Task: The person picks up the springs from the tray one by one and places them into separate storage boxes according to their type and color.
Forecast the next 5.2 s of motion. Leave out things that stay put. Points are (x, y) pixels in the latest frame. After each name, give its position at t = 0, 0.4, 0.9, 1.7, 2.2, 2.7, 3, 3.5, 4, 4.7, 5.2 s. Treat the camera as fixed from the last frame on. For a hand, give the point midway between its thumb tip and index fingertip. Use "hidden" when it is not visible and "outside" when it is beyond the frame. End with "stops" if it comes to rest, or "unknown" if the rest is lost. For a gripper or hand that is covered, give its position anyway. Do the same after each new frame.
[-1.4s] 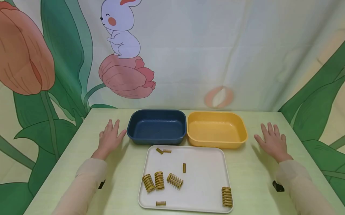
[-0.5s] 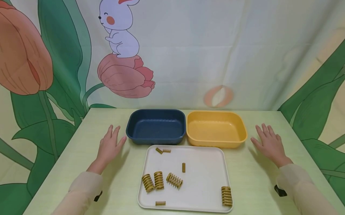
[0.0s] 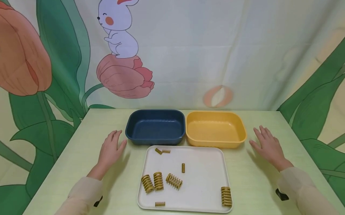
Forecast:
left hand: (125, 132) (127, 136) (130, 138) (135, 142) (136, 143) (139, 144) (141, 145) (142, 145) (143, 145) (146, 145) (148, 144)
right hand: (240, 131) (239, 135) (235, 141) (229, 145) (225, 148) (220, 150) (218, 151) (216, 152) (215, 153) stops

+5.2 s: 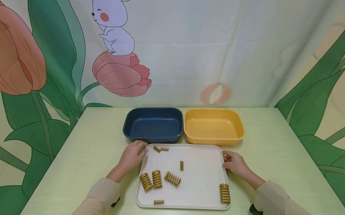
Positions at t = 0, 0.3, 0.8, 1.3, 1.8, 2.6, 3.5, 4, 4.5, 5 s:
left hand: (146, 143) (148, 142) (153, 142) (154, 143) (155, 144) (155, 146) (154, 148) (154, 147) (154, 145) (155, 143)

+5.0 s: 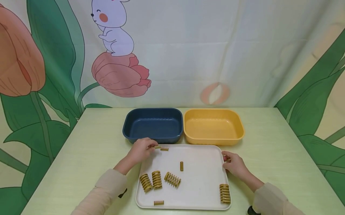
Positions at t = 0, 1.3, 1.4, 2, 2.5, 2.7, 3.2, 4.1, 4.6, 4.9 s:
small gold spring: (157, 147) (154, 136) (154, 135) (152, 130) (153, 129) (153, 128) (153, 128) (152, 127) (153, 129) (153, 130)
left hand: (155, 143) (152, 133) (152, 133) (150, 129) stops

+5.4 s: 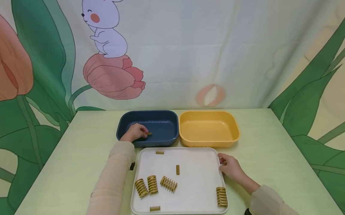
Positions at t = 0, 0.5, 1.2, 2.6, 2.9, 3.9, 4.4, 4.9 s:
left hand: (147, 132) (146, 132) (146, 128) (152, 132) (152, 134) (153, 144) (155, 148) (157, 150)

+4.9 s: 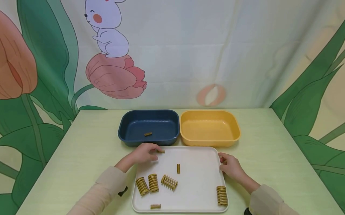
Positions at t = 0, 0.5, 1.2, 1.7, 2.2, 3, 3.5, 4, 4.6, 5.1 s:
small gold spring: (161, 151) (161, 154) (160, 157) (160, 156) (159, 154) (157, 152) (157, 148) (157, 143) (156, 138) (154, 135)
left hand: (158, 149) (158, 150) (158, 152) (157, 151) (156, 150) (154, 148) (154, 144) (154, 139) (153, 136) (151, 133)

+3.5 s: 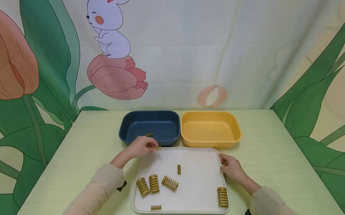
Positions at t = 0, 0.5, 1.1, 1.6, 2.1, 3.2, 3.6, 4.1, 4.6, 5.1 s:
small gold spring: (157, 149) (158, 143) (157, 138) (155, 136) (153, 133) (149, 130) (148, 129) stops
left hand: (154, 145) (155, 140) (154, 136) (152, 134) (151, 132) (148, 129) stops

